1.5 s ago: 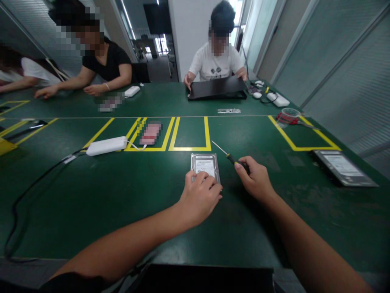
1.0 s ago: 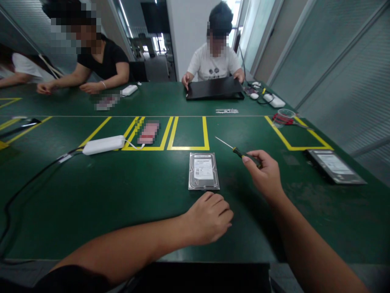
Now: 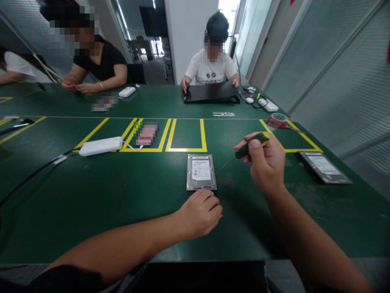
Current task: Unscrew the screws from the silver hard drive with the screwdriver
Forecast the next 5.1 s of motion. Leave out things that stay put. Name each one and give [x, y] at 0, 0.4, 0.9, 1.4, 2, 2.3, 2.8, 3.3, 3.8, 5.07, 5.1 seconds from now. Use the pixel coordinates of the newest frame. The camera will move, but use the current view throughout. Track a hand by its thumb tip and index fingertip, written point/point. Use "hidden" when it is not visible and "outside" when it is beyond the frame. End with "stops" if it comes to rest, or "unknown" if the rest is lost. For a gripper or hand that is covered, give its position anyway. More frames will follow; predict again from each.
black and yellow screwdriver: [243, 151] [235, 165] [228, 170] [227, 171] [227, 172] [227, 172] [226, 172] [226, 175] stops
left hand: [221, 216]/[220, 211] [217, 207]/[215, 204] [216, 205]/[211, 203] stops
right hand: [253, 140]/[246, 140] [237, 158]/[235, 154] [227, 165]/[227, 159] [226, 166]/[226, 160] [226, 167]/[226, 161] [227, 167]/[225, 160] [227, 171]/[231, 154] [228, 172]/[230, 160] [227, 173]/[230, 164] [230, 173]/[230, 161] [231, 173]/[230, 160]

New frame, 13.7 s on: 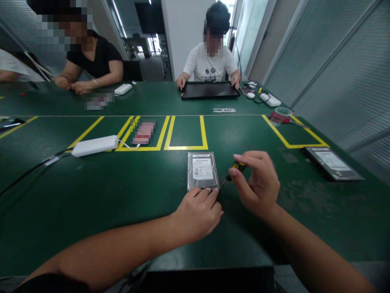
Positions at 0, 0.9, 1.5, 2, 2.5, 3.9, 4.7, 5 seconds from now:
left hand: [222, 212]/[216, 206] [222, 212]/[216, 206] [222, 212]/[216, 207] [222, 212]/[217, 206] [222, 212]/[216, 206] [222, 212]/[216, 206] [223, 211]/[216, 206] [219, 198]/[215, 196]

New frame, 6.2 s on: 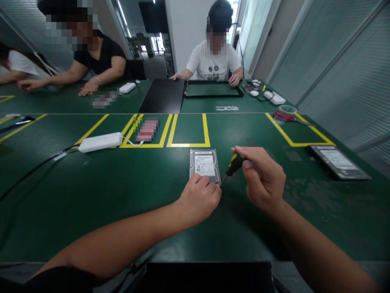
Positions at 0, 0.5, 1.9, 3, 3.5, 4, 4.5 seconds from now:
left hand: [218, 192]/[216, 192] [218, 192]/[217, 189] [221, 183]/[225, 176] [221, 185]/[225, 179] stops
right hand: [244, 165]/[235, 151] [242, 166]/[235, 152] [235, 169]/[235, 154] [237, 169]/[231, 151] [238, 169]/[234, 147] [234, 168]/[231, 153] [234, 168]/[232, 154]

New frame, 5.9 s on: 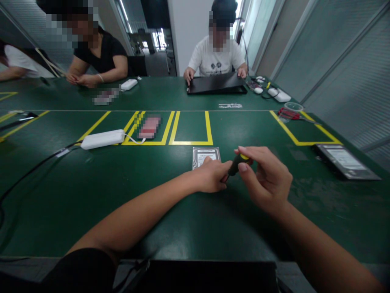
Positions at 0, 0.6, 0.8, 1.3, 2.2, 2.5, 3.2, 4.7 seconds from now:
black and yellow screwdriver: [234, 169] [235, 170] [235, 169] [234, 172] [248, 173] [247, 156] [243, 159] [242, 156]
left hand: [225, 184]/[229, 179] [224, 185]/[228, 178] [225, 184]/[230, 178] [225, 184]/[229, 178] [221, 188]/[226, 170] [217, 212]/[215, 211] [186, 166]/[188, 164] [200, 180]/[194, 147]
right hand: [241, 169]/[239, 151] [237, 170]/[240, 148] [235, 172]/[239, 148] [233, 171]/[231, 162] [246, 170]/[241, 164] [245, 158]/[240, 152] [248, 163]/[238, 160] [200, 177]/[207, 147]

